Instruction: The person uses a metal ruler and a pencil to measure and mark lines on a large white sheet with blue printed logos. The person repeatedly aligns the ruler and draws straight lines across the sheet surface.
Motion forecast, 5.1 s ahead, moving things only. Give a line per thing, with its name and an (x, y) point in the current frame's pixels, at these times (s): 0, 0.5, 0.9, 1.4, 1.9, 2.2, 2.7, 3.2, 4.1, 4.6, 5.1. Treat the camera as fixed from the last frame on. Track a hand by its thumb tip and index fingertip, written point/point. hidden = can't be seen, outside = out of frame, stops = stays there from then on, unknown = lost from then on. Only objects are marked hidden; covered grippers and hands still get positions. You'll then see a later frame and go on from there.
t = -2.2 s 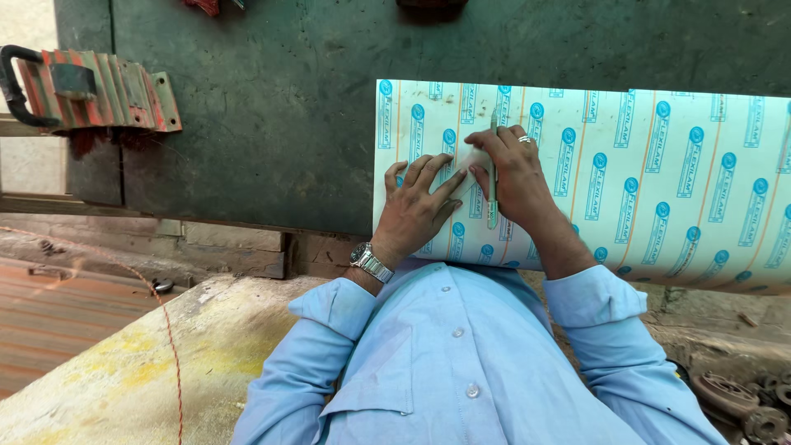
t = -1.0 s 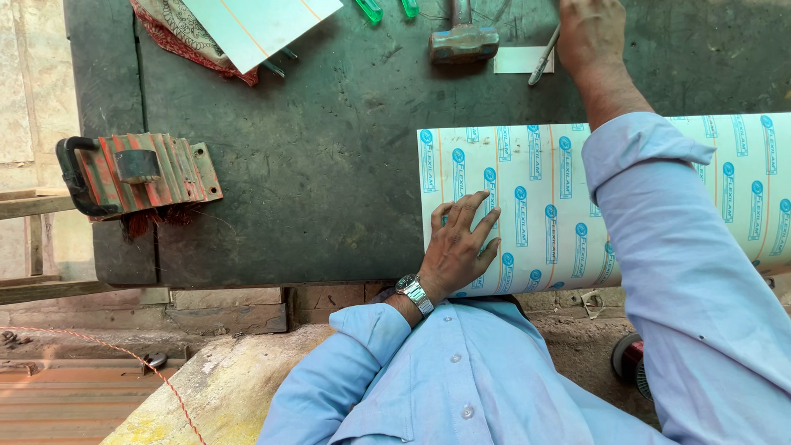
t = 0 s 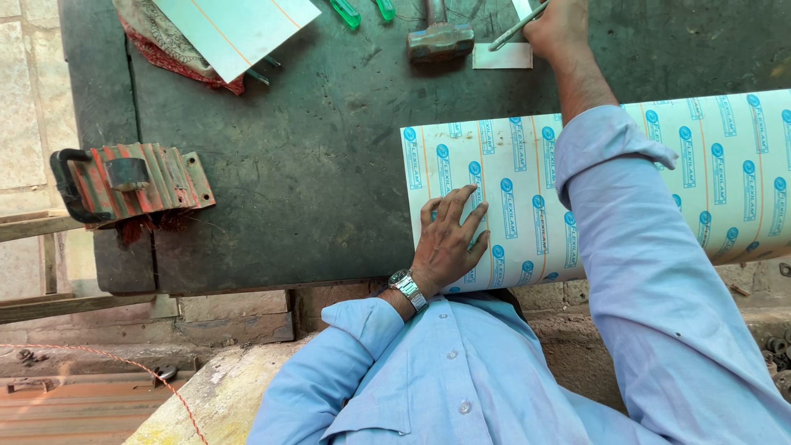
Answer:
pale green pencil: (518, 26) (511, 26) (504, 35) (554, 34) (704, 187) (586, 223) (578, 216) (584, 212) (591, 206) stops
metal ruler: (523, 9) outside outside (557, 13) (621, 93) (495, 184) (482, 183) (484, 192) stops
left hand: (486, 235)/(483, 205) (487, 235)/(483, 205) (486, 234)/(483, 206) (494, 248)/(500, 225) (477, 230)/(475, 208) (475, 217)/(456, 192) (492, 209)/(464, 191) (489, 205)/(459, 189) (485, 209)/(456, 189) (487, 214)/(471, 191) (488, 219)/(475, 193)
right hand: (523, 19)/(537, 2) (525, 15)/outside (523, 19)/outside (580, 37)/(582, 19) (677, 166)/(685, 167) (580, 205)/(582, 195) (571, 206)/(566, 206) (566, 197)/(569, 200) (576, 186)/(582, 188) stops

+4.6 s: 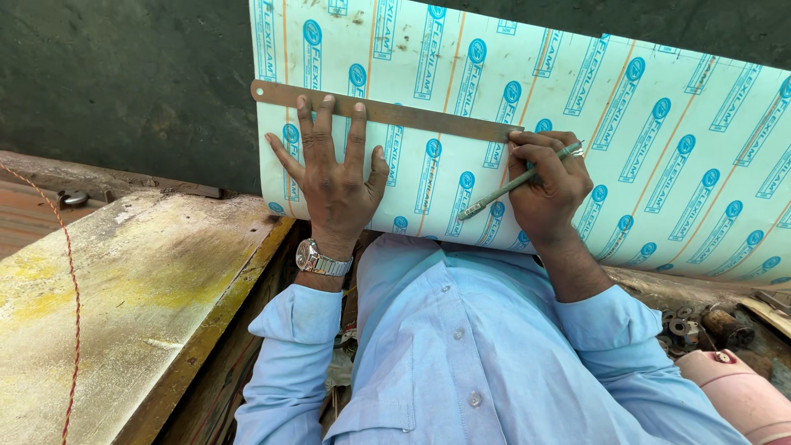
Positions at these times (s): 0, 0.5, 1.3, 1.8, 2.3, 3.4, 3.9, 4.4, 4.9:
pale green pencil: (519, 180) (518, 179) (515, 178) (520, 173) (525, 176) (535, 180) (682, 219) (600, 181) (601, 181)
metal ruler: (387, 112) (387, 112) (385, 114) (388, 109) (395, 111) (394, 123) stops
left hand: (379, 148)/(360, 107) (381, 154)/(369, 111) (405, 154)/(387, 110) (397, 156)/(386, 107) (401, 154)/(393, 113) (401, 162)/(405, 133) stops
right hand: (508, 145)/(516, 151) (509, 142)/(515, 149) (505, 143)/(512, 153) (508, 139)/(517, 146) (524, 141)/(526, 140) (530, 144)/(531, 146) (603, 130)/(615, 126) (588, 145)/(595, 148) (590, 144)/(597, 149)

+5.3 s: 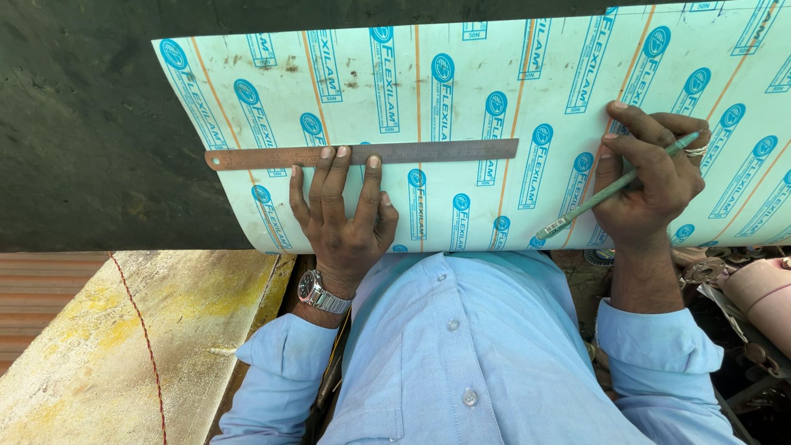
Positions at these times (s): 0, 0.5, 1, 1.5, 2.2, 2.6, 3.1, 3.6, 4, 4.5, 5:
pale green pencil: (615, 187) (618, 185) (471, 30) outside (366, 156) (391, 164) (440, 208) (404, 254) (531, 241) (593, 305) (569, 403)
metal ruler: (362, 155) (359, 154) (347, 162) (311, 187) (221, 120) (240, 303) (256, 244) (334, 226) (346, 240) (576, 294) (362, 287)
small rectangular strip of white sheet: hidden hidden hidden hidden (331, 121) (369, 177) (414, 205) (372, 273) (349, 320) (449, 297) (305, 268)
left hand: (382, 193)/(376, 159) (380, 192)/(374, 159) (371, 191)/(366, 178) (307, 162)/(169, 157) (222, 150)/(167, 111) (122, 256)/(202, 242) (232, 238)/(244, 195) (336, 296)/(338, 226) (339, 355)/(341, 282) (373, 375)/(337, 288) (268, 283)/(260, 243)
right hand: (601, 134)/(612, 142) (601, 133)/(610, 141) outside outside (373, 148)/(371, 131) (391, 155)/(382, 161) (415, 194)/(426, 192) (401, 238)/(390, 263) (450, 217)/(509, 216) (507, 258)/(524, 242) (456, 377)/(482, 368)

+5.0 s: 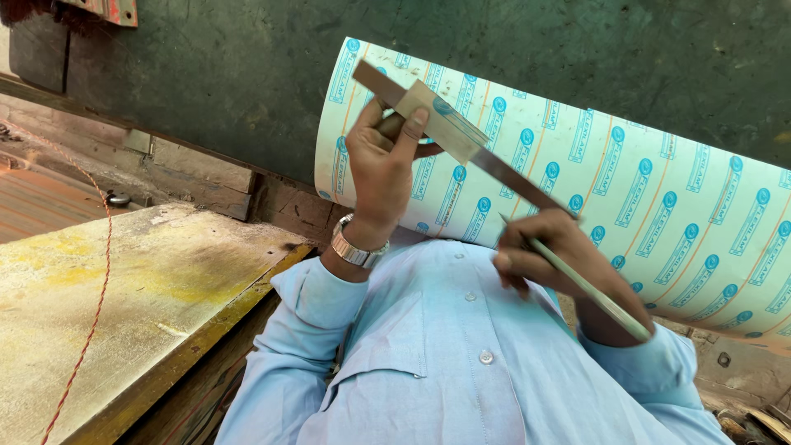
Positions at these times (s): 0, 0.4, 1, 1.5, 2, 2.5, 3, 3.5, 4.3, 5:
pale green pencil: (576, 279) (580, 189) (586, 223) (537, 253) (576, 257) (577, 226) (600, 225) (619, 229) (631, 246) (643, 242)
metal ruler: (467, 148) (482, 142) (524, 252) (518, 264) (522, 263) (582, 139) (647, 141) (685, 136) (708, 148) (695, 149)
small rectangular strip of white sheet: (442, 121) (512, 134) (512, 150) (474, 183) (467, 191) (449, 128) (498, 144) (517, 159) (525, 154) (539, 147)
left hand: (424, 115)/(423, 100) (501, 130)/(491, 109) (504, 186)/(480, 180) (461, 210)/(448, 175) (426, 194)/(431, 173) (423, 161)/(422, 152) (462, 173)/(475, 155) (466, 187)/(488, 165) (462, 184)/(470, 165) (467, 188)/(475, 168)
right hand: (495, 254)/(509, 267) (516, 145)/(531, 113) (536, 150)/(537, 134) (488, 199)/(481, 183) (503, 218)/(488, 197) (498, 201)/(497, 162) (541, 162)/(538, 146) (553, 166)/(553, 155) (568, 173)/(573, 153) (582, 167)/(586, 149)

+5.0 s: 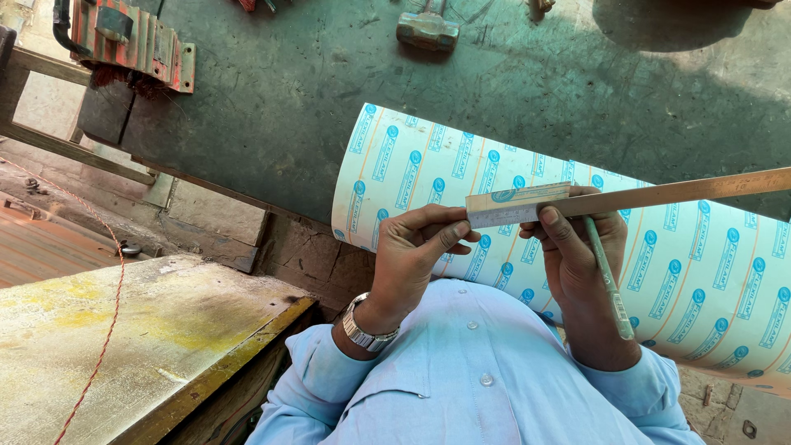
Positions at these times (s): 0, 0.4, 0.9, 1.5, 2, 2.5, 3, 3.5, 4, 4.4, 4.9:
metal ruler: (633, 198) (635, 201) (643, 196) (641, 195) (633, 198) (615, 196) (624, 200) (626, 199) (623, 201) (622, 202) (616, 200)
small rectangular strip of white sheet: (518, 197) (518, 198) (512, 197) (505, 194) (504, 193) (502, 191) (506, 195) (500, 195) (499, 192) (498, 193) (492, 192)
left hand: (462, 228)/(468, 212) (461, 230)/(468, 214) (461, 227)/(463, 215) (453, 226)/(453, 211) (451, 225)/(452, 209) (449, 224)/(452, 209) (451, 226)/(453, 210) (448, 225)/(449, 210) (446, 223)/(446, 206) stops
right hand: (552, 212)/(554, 199) (549, 216)/(551, 193) (549, 216)/(549, 194) (548, 213)/(545, 192) (544, 214)/(544, 195) (539, 214)/(538, 194) (540, 218)/(542, 199) (537, 216)/(542, 208) (536, 217)/(538, 209) (534, 218)/(536, 209) (528, 220)/(532, 205)

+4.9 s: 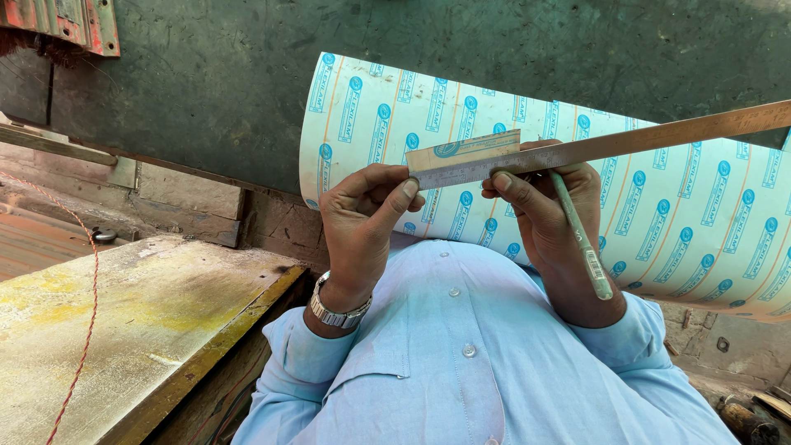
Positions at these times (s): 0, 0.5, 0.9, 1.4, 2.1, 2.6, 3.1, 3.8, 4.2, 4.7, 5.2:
pale green pencil: (578, 231) (578, 232) (576, 230) (575, 230) (571, 229) (569, 227) (568, 226) (576, 229) (575, 227) (573, 227) (588, 215)
metal ruler: (606, 146) (602, 145) (599, 146) (599, 146) (600, 144) (588, 145) (575, 147) (593, 151) (591, 149) (589, 150) (603, 139)
small rectangular strip of white sheet: (463, 150) (462, 149) (461, 148) (460, 149) (456, 151) (454, 149) (454, 150) (462, 153) (461, 150) (458, 152) (451, 170)
left hand: (408, 188)/(407, 169) (407, 189)/(406, 170) (406, 188)/(405, 169) (405, 188)/(404, 169) (403, 187)/(401, 171) (402, 185)/(393, 156) (398, 186)/(369, 167) (407, 186)/(375, 173) (406, 185)/(375, 173) (405, 186)/(375, 174) (415, 202)/(415, 188)
right hand: (506, 179)/(510, 160) (504, 180)/(508, 162) (503, 179)/(506, 163) (502, 179)/(503, 166) (499, 177)/(499, 163) (497, 176)/(497, 162) (494, 176)/(497, 160) (504, 177)/(507, 164) (503, 176)/(501, 165) (500, 178)/(498, 166) (533, 158)/(521, 157)

